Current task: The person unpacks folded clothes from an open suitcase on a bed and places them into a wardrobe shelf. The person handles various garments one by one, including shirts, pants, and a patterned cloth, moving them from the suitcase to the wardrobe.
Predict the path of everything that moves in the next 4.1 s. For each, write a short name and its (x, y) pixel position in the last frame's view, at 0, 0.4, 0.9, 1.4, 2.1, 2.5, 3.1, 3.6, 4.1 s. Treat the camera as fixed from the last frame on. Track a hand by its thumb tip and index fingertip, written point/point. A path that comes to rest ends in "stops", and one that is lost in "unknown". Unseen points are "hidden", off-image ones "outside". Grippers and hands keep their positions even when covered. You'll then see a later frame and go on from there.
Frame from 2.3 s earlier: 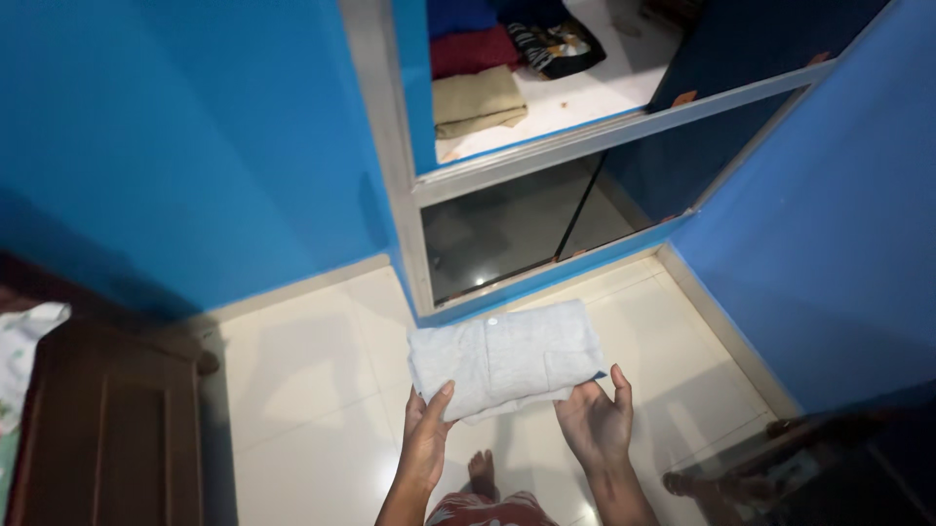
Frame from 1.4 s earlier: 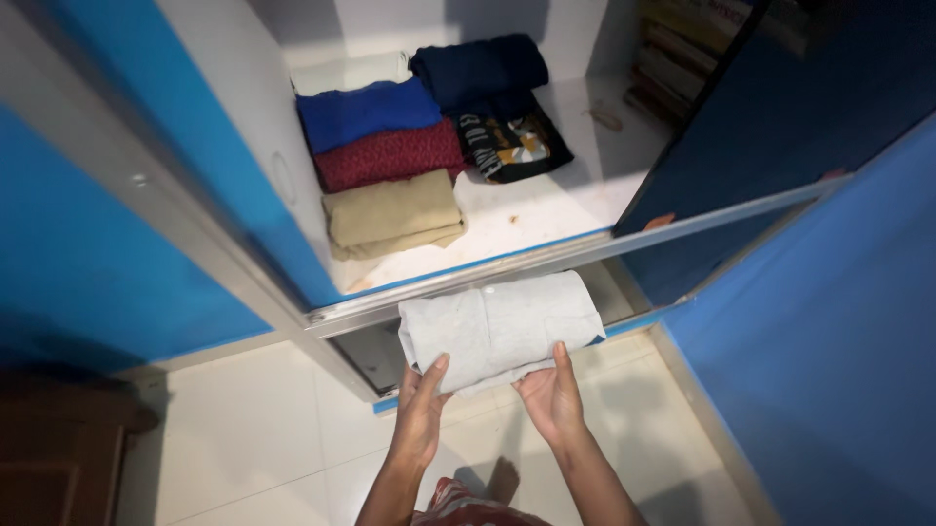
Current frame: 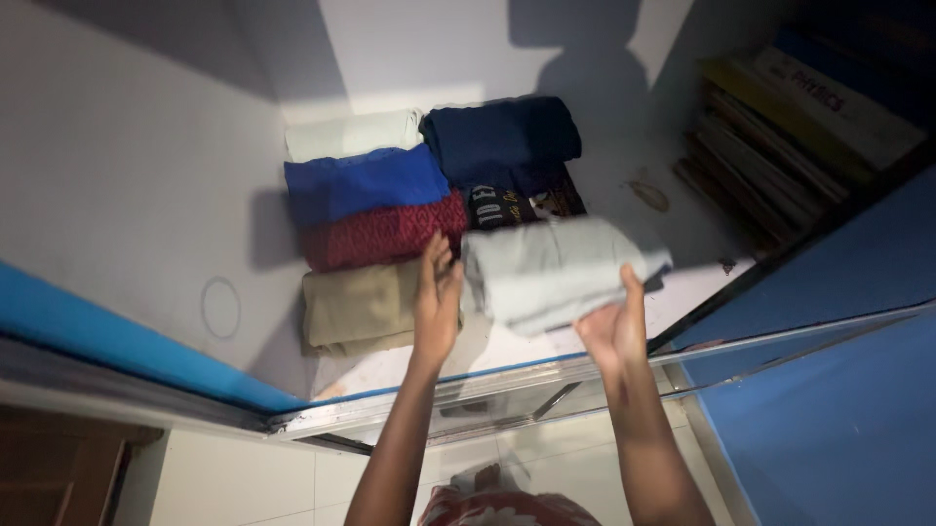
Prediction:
folded light gray garment: (560, 272) (562, 293) (555, 288) (532, 273) (532, 273) (532, 273) hidden hidden hidden
left hand: (462, 269)/(438, 234) (531, 335)/(490, 258) (529, 329)/(511, 273) (492, 351)/(468, 313) (421, 500)/(420, 477) outside outside outside outside
right hand: (624, 266)/(590, 256) (608, 303)/(604, 293) (564, 317)/(580, 277) (570, 338)/(582, 300) (485, 431)/(473, 427) (336, 525)/outside outside outside outside

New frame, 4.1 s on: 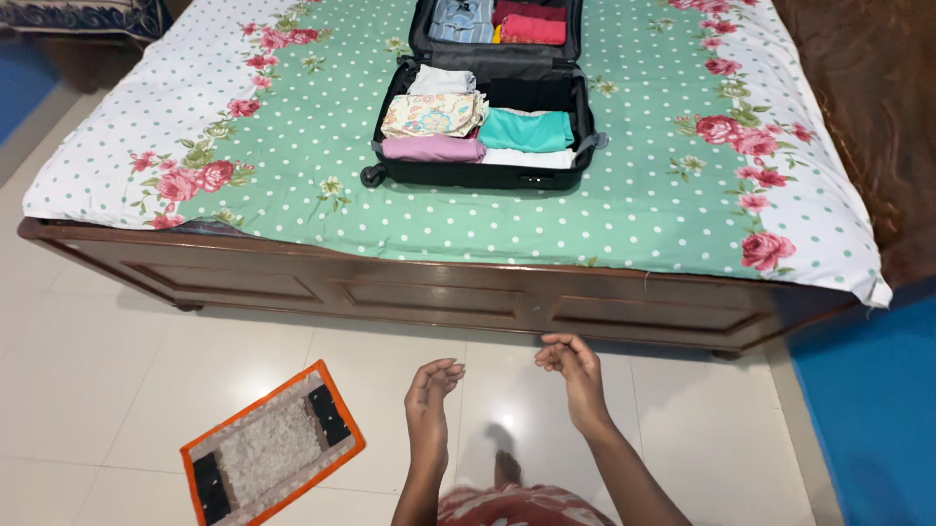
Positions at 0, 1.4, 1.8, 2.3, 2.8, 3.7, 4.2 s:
left hand: (439, 373)/(454, 367) (412, 174)/(421, 174) (439, 122)/(445, 121) (457, 100)/(460, 96) (471, 60)/(470, 57) (450, 32)/(460, 45) (450, 57)/(458, 75)
right hand: (559, 346)/(545, 343) (518, 160)/(510, 159) (512, 146)/(509, 141) (517, 133)/(517, 130) (501, 42)/(502, 33) (494, 42)/(496, 40) (494, 42)/(496, 40)

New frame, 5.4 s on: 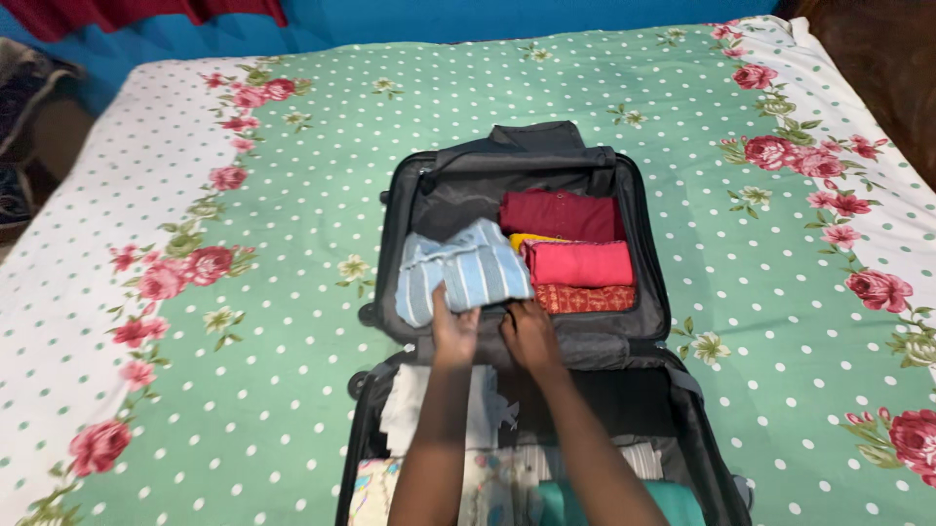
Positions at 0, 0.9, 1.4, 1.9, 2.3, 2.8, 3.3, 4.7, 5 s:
folded blue striped collared shirt: (462, 272) (499, 466) outside outside outside outside hidden hidden hidden
left hand: (440, 286)/(447, 279) outside/(494, 486) outside outside outside outside unknown
right hand: (506, 317)/(508, 307) (550, 400)/(526, 380) (608, 494)/(566, 457) outside outside outside unknown

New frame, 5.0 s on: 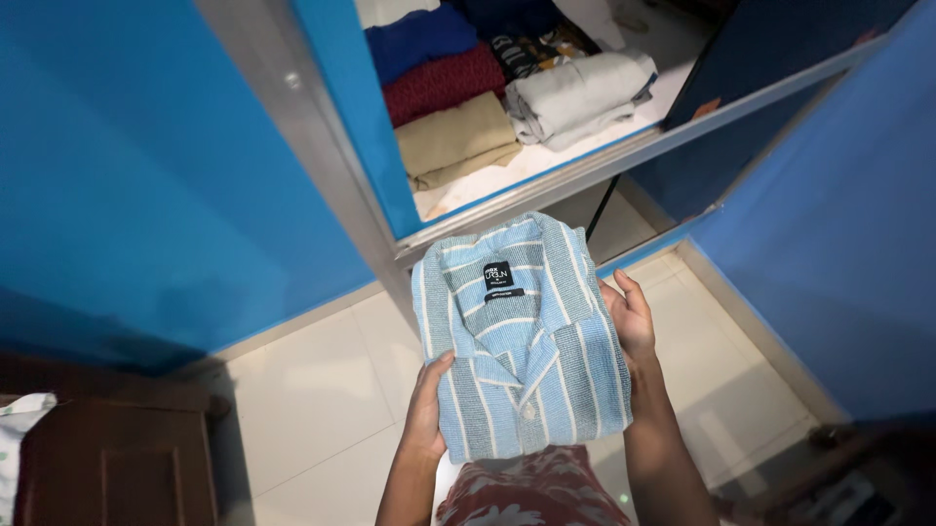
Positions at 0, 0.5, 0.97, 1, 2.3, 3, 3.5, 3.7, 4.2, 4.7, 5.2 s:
folded blue striped collared shirt: (522, 339) (556, 212) (544, 115) (542, 107) (428, 22) (484, 32) (551, 2) (552, 11) (566, 17) (557, 8) (546, 15)
left hand: (447, 353)/(468, 346) (491, 235)/(503, 232) (479, 152)/(488, 152) (475, 147)/(482, 146) (361, 34)/(352, 45) (404, 44)/(390, 44) outside (475, 1)/(457, 10) outside/(459, 10) (510, 65)/(481, 69) (492, 72)/(478, 80)
right hand: (620, 270)/(569, 266) (623, 184)/(605, 165) (598, 97)/(582, 72) (595, 89)/(579, 64) outside (593, 29)/(547, 35) outside outside (665, 12)/(664, 5) (582, 37)/(581, 19) (497, 33)/(490, 13)

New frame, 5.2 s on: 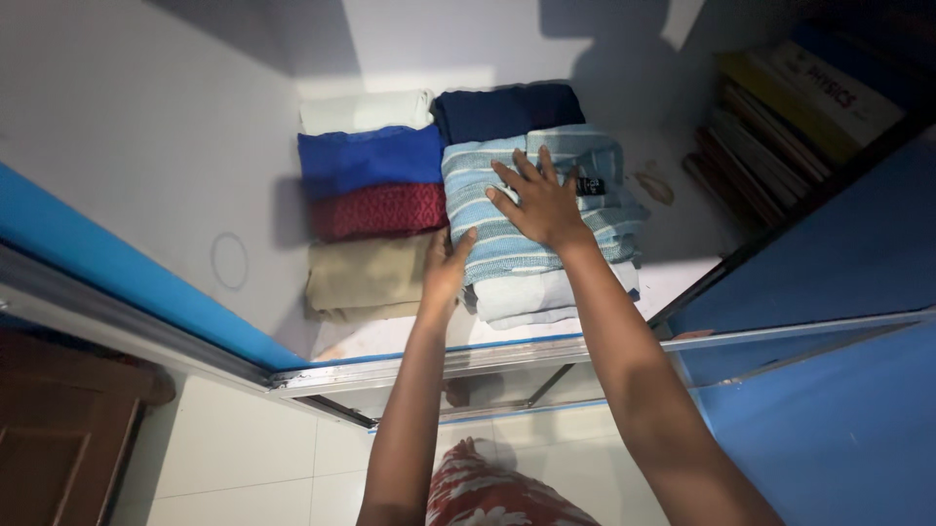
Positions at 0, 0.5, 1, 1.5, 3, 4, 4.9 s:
left hand: (473, 230)/(466, 224) (450, 271)/(427, 249) (404, 425)/(411, 410) outside outside outside outside
right hand: (487, 194)/(495, 163) (503, 220)/(508, 186) (490, 369)/(478, 363) (355, 489)/(345, 489) outside outside outside

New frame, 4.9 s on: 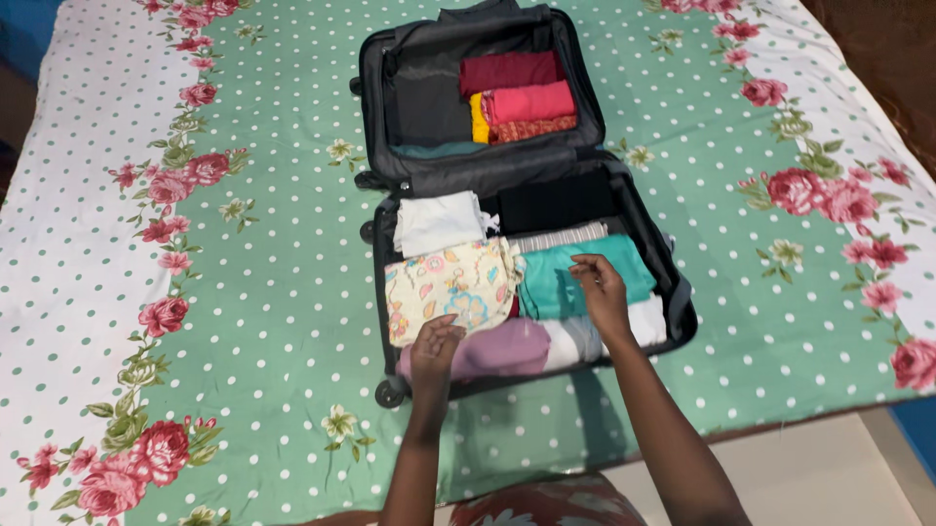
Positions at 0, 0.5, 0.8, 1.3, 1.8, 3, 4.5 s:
rolled dark teal garment: (439, 149) (439, 149) (439, 149) (439, 158) (445, 121) (454, 288) outside
left hand: (456, 332)/(453, 318) (453, 203)/(441, 187) (461, 190)/(439, 163) (467, 197)/(437, 165) (467, 197)/(440, 174) (393, 316)/(417, 277) (563, 504)/(604, 517)
right hand: (583, 267)/(574, 259) (497, 170)/(493, 157) (464, 164)/(463, 147) (460, 181)/(451, 161) (461, 147)/(457, 121) (576, 272)/(565, 241) outside

